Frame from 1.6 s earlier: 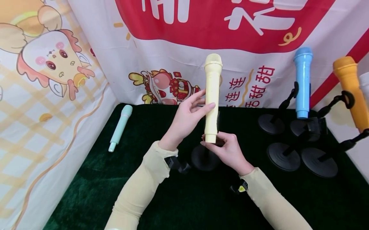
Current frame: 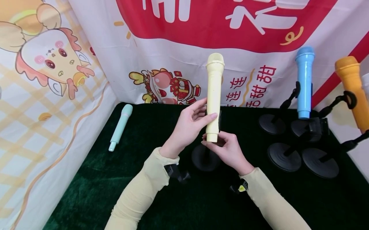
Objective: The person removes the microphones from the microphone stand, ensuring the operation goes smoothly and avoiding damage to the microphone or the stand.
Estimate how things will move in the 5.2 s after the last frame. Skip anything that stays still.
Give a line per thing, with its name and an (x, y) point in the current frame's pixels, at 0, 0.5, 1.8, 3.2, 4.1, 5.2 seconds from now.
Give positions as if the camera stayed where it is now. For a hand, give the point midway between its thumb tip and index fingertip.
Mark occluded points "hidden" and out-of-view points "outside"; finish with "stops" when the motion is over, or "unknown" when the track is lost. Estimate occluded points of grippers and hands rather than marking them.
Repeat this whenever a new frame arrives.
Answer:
pale yellow microphone: (214, 97) (215, 96) (215, 83) (189, 65) (181, 84) (163, 108)
left hand: (210, 106) (211, 103) (210, 91) (188, 77) (179, 95) (160, 116)

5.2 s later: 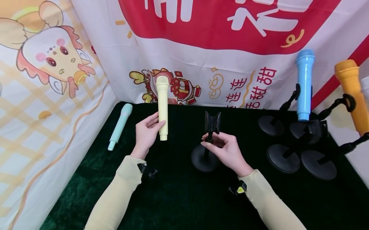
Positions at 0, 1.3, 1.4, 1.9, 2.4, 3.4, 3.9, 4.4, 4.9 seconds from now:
pale yellow microphone: (163, 108) (138, 119) (138, 120) (135, 125) (133, 128) stops
left hand: (160, 116) (133, 125) (132, 125) (129, 129) (128, 132) (133, 119) (159, 120) (188, 123) (209, 127)

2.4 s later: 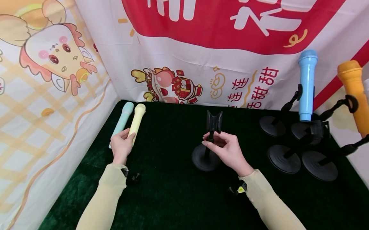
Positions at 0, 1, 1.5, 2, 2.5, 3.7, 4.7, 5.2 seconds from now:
left hand: (129, 131) (134, 118) (160, 119) (190, 122) (211, 126) (212, 128) stops

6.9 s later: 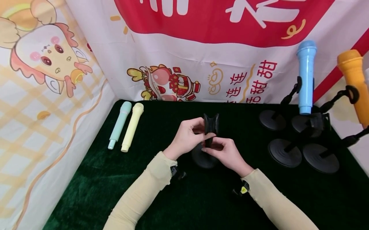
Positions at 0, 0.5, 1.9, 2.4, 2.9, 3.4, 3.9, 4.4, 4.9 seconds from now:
black microphone stand: (208, 141) (209, 142) (233, 107) (234, 96) stops
left hand: (210, 130) (210, 130) (203, 132) (201, 132) (202, 133) stops
right hand: (201, 145) (202, 147) (225, 116) (229, 104) (228, 104) (243, 104) (268, 110) (283, 100) (281, 97)

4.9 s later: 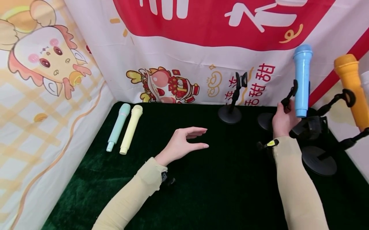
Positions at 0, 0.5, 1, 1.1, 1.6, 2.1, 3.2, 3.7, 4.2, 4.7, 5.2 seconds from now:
blue microphone: (302, 81) (300, 78) (284, 81) (284, 82) (269, 88) (245, 98) (215, 110) stops
black microphone stand: (284, 104) (280, 103) (267, 107) (264, 107) (253, 113) (233, 119) (208, 132) stops
left hand: (203, 136) (204, 136) (203, 135) (203, 135) (201, 133) (196, 125) (195, 115) (201, 110) (211, 103) (215, 105) (216, 103)
right hand: (279, 100) (279, 98) (264, 102) (262, 103) (250, 113) (231, 123) (206, 128) stops

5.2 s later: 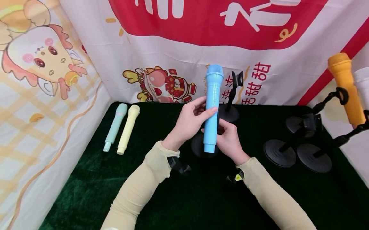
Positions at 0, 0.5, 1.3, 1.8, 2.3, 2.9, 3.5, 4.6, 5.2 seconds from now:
blue microphone: (212, 108) (213, 104) (213, 97) (213, 93) (213, 93) (212, 94) (212, 94) (214, 92) (214, 91)
left hand: (212, 102) (212, 97) (212, 90) (211, 85) (210, 85) (210, 92) (209, 100) (210, 98) (210, 95)

